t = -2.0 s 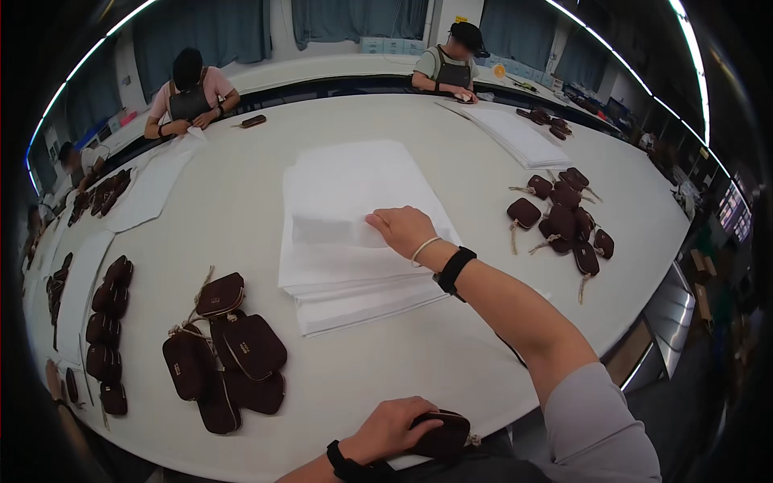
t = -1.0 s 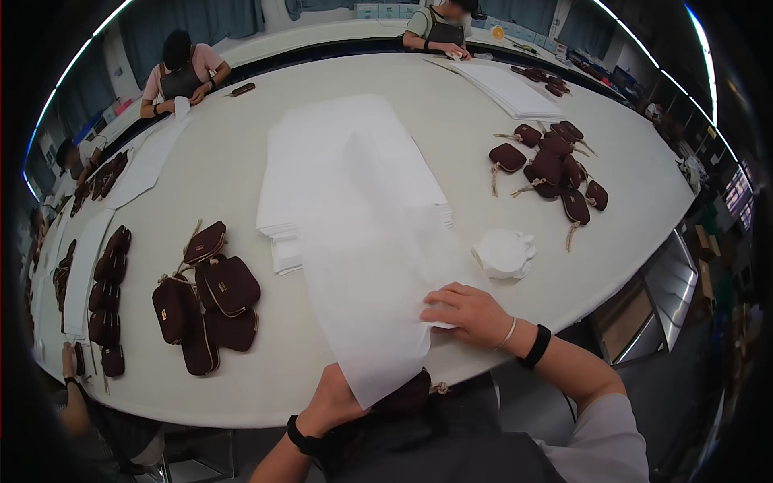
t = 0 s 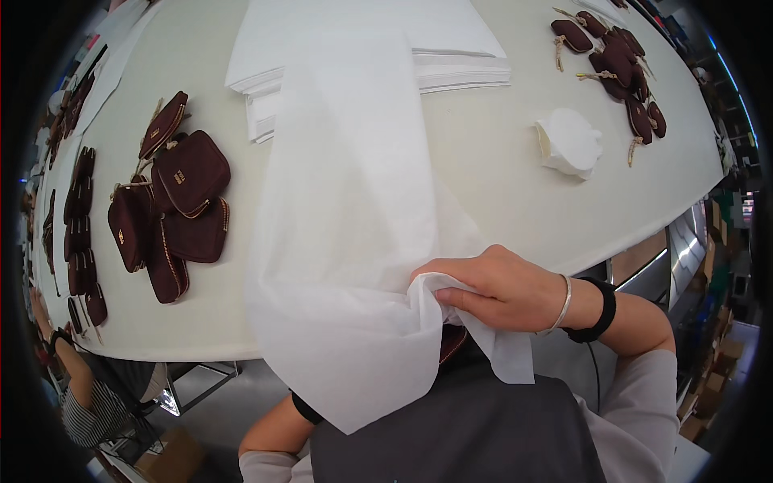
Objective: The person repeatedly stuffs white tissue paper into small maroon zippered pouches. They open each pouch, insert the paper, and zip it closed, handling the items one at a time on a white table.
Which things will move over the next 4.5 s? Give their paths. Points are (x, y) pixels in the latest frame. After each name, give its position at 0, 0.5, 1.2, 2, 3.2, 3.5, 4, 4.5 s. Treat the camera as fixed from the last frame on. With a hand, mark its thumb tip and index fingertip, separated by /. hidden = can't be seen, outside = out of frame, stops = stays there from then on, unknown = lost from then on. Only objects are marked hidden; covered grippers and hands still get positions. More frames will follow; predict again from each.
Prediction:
maroon zippered pouch: (451, 343) (438, 353) (449, 361) (416, 350) (418, 374) (406, 361) (415, 349) (427, 347)
white tissue paper sheet: (356, 235) (350, 249) (415, 223) (395, 197) (382, 217) (393, 197) (394, 196) (356, 213)
left hand: (390, 339)/(404, 327) (394, 337)/(399, 317) (417, 348)/(422, 329) (419, 353)/(406, 334) (422, 375)/(411, 353) (412, 344)/(399, 320) (399, 370)/(380, 309) (413, 363)/(424, 294)
right hand: (441, 295)/(410, 282) (427, 320)/(405, 315) (446, 343)/(445, 349) (451, 357)/(428, 334) (448, 413)/(455, 378) (422, 385)/(445, 366) (431, 365)/(439, 352) (481, 353)/(440, 320)

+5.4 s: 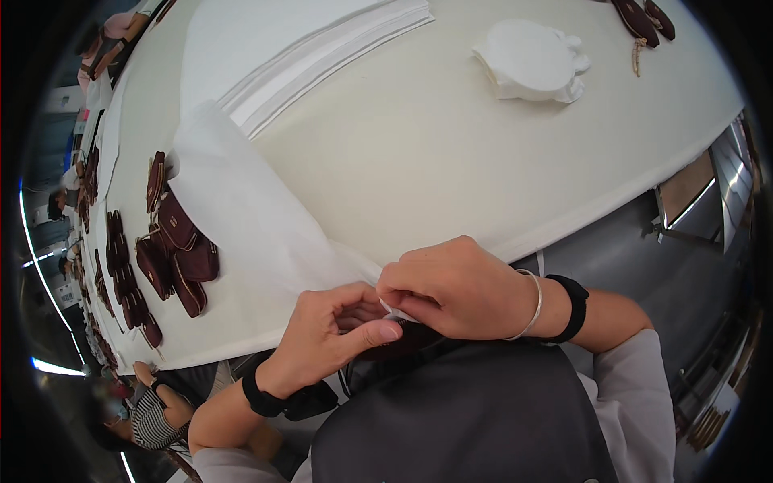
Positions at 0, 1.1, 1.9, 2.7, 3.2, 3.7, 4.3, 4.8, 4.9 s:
maroon zippered pouch: (401, 341) (422, 342) (434, 339) (403, 343) (407, 340) (394, 339) (389, 357) stops
white tissue paper sheet: (260, 211) (297, 174) (311, 177) (344, 146) (360, 237) (383, 225) (380, 274) (381, 282) (378, 283)
left hand: (402, 315)/(385, 314) (417, 382)/(397, 367) (429, 368)/(415, 356) (388, 319)/(355, 289) (385, 349)/(379, 317) (374, 328)/(366, 309) (381, 343)/(371, 330) (379, 355)/(374, 342) (373, 365)/(368, 350)
right hand: (397, 301)/(400, 299) (421, 336)/(423, 323) (442, 329)/(444, 313) (425, 329)/(426, 292) (452, 306)/(477, 296) (408, 306)/(382, 291) (393, 378)/(418, 361) (408, 379)/(415, 357) (410, 378)/(414, 362)

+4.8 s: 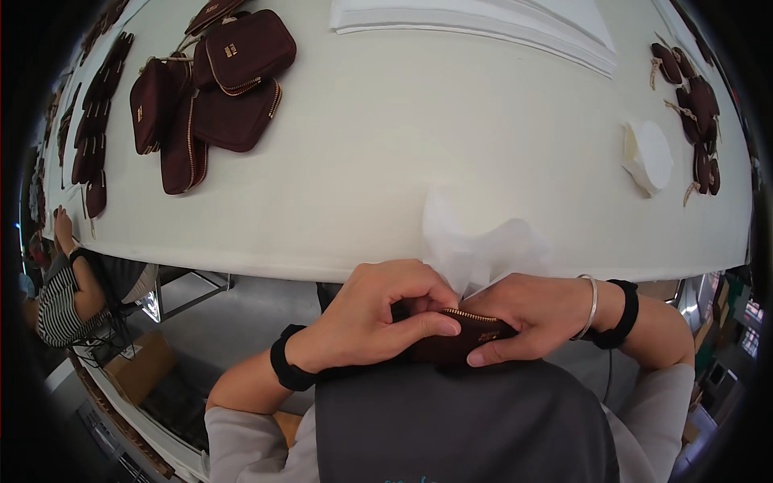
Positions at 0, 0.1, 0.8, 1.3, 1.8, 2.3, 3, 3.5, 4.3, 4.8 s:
maroon zippered pouch: (459, 338) (459, 340) (455, 352) (478, 331) (483, 336) (472, 344) (491, 343) (488, 345) (489, 344) (481, 349)
white tissue paper sheet: (481, 254) (478, 254) (473, 266) (503, 242) (453, 251) (439, 267) (449, 273) (491, 261) (516, 278) (508, 305)
left hand: (453, 331)/(444, 314) (446, 341)/(435, 322) (441, 340)/(438, 321) (454, 329)/(465, 300) (480, 355)/(465, 335) (478, 351)/(470, 333) (485, 382)/(469, 352) (485, 372)/(493, 331) (444, 356)/(457, 316) (447, 359)/(440, 331)
right hand: (474, 365)/(473, 342) (473, 363)/(469, 347) (475, 371)/(467, 351) (514, 319)/(516, 297) (514, 338)/(509, 316) (501, 350)/(500, 341) (501, 344)/(511, 328) (504, 344)/(519, 326) (529, 359)/(522, 343) (521, 364)/(517, 347)

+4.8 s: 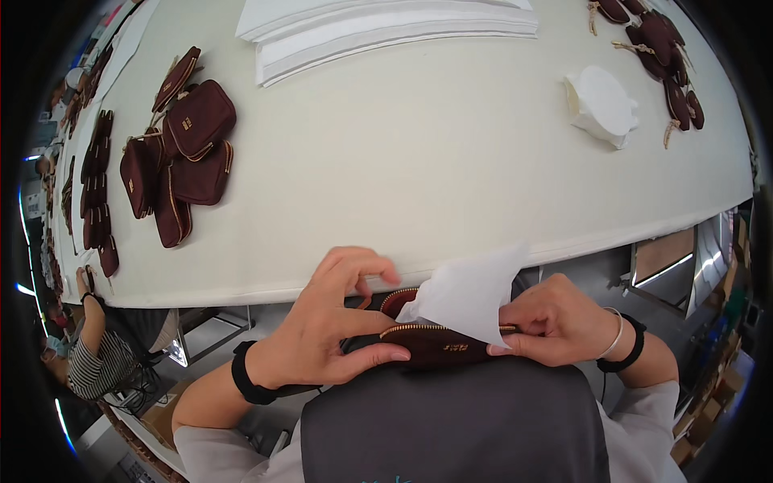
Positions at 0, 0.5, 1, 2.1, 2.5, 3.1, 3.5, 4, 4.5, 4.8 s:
maroon zippered pouch: (441, 343) (434, 346) (402, 218) (414, 236) stops
white tissue paper sheet: (465, 296) (440, 305) (429, 179) hidden hidden hidden hidden hidden hidden hidden
left hand: (407, 356)/(397, 330) (392, 365)/(385, 338) (365, 203)/(376, 186) (395, 187)/(391, 188) (387, 188)/(400, 197) (358, 134)/(371, 123) (365, 121)/(364, 80) (377, 125)/(373, 89) (349, 55)/(333, 45) (353, 78)/(357, 55)
right hand: (491, 353)/(491, 337) (477, 347)/(474, 327) (473, 226)/(469, 199) (435, 210)/(425, 216) (434, 197)/(427, 202) (414, 52)/(419, 50) outside outside (393, 54)/(411, 36) (416, 114)/(368, 68)

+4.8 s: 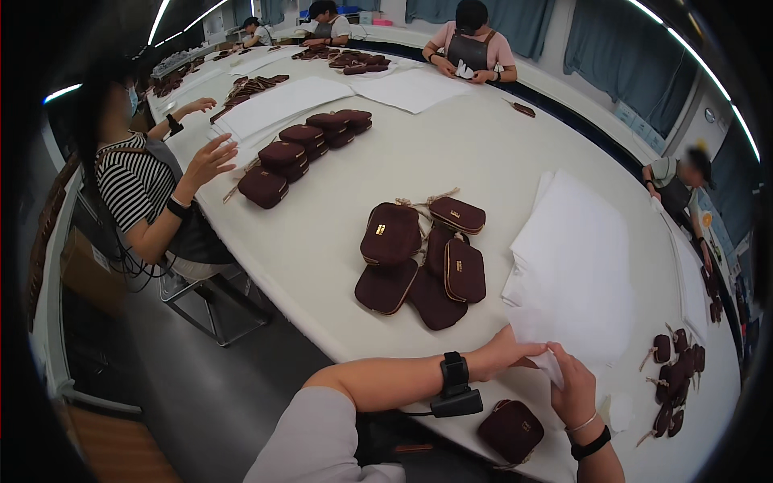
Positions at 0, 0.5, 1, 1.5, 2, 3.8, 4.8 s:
maroon zippered pouch: (511, 431) (509, 433) (485, 472) (489, 470) (487, 477) stops
white tissue paper sheet: (574, 290) (558, 323) (510, 376) (516, 376) (519, 393) (507, 397) (511, 402)
left hand: (548, 346)/(544, 325) (496, 434)/(504, 410) (476, 462)/(482, 451) (477, 456)/(482, 445) (466, 461)/(475, 454) (461, 477)/(472, 466) (463, 473)/(475, 428)
right hand: (549, 379)/(557, 347) (557, 389)/(567, 374) (508, 453)/(493, 457) (499, 454)/(490, 447) outside/(475, 465) (515, 480)/(510, 477) outside/(513, 481)

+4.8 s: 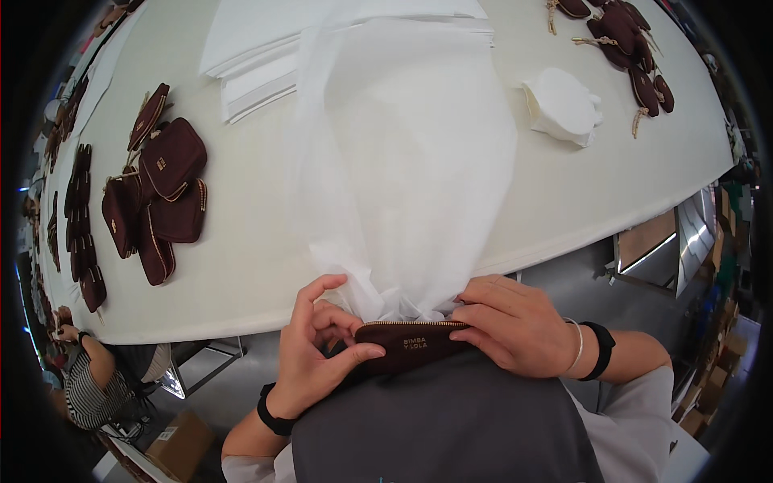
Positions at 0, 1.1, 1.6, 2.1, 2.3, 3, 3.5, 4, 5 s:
maroon zippered pouch: (408, 345) (416, 349) (423, 353) (401, 258) (406, 286) (392, 305) (391, 305) (391, 306) (375, 335)
white tissue paper sheet: (405, 181) (406, 186) (414, 185) (394, 93) (442, 94) (391, 158) (377, 161) (373, 173) (447, 244)
left hand: (381, 349)/(347, 281) (381, 350)/(387, 336) (390, 352)/(398, 332) (372, 230)/(375, 219) (397, 264)/(394, 245) (371, 315)/(358, 268) (372, 327)/(369, 254) (368, 318)/(358, 274) (344, 306)/(361, 286)
right hand: (457, 336)/(457, 319) (465, 337)/(448, 314) (461, 351)/(455, 332) (447, 230)/(447, 187) (417, 270)/(403, 238) (446, 250)/(433, 201) (433, 270)/(420, 220) (423, 256)/(410, 182) (449, 296)/(422, 266)

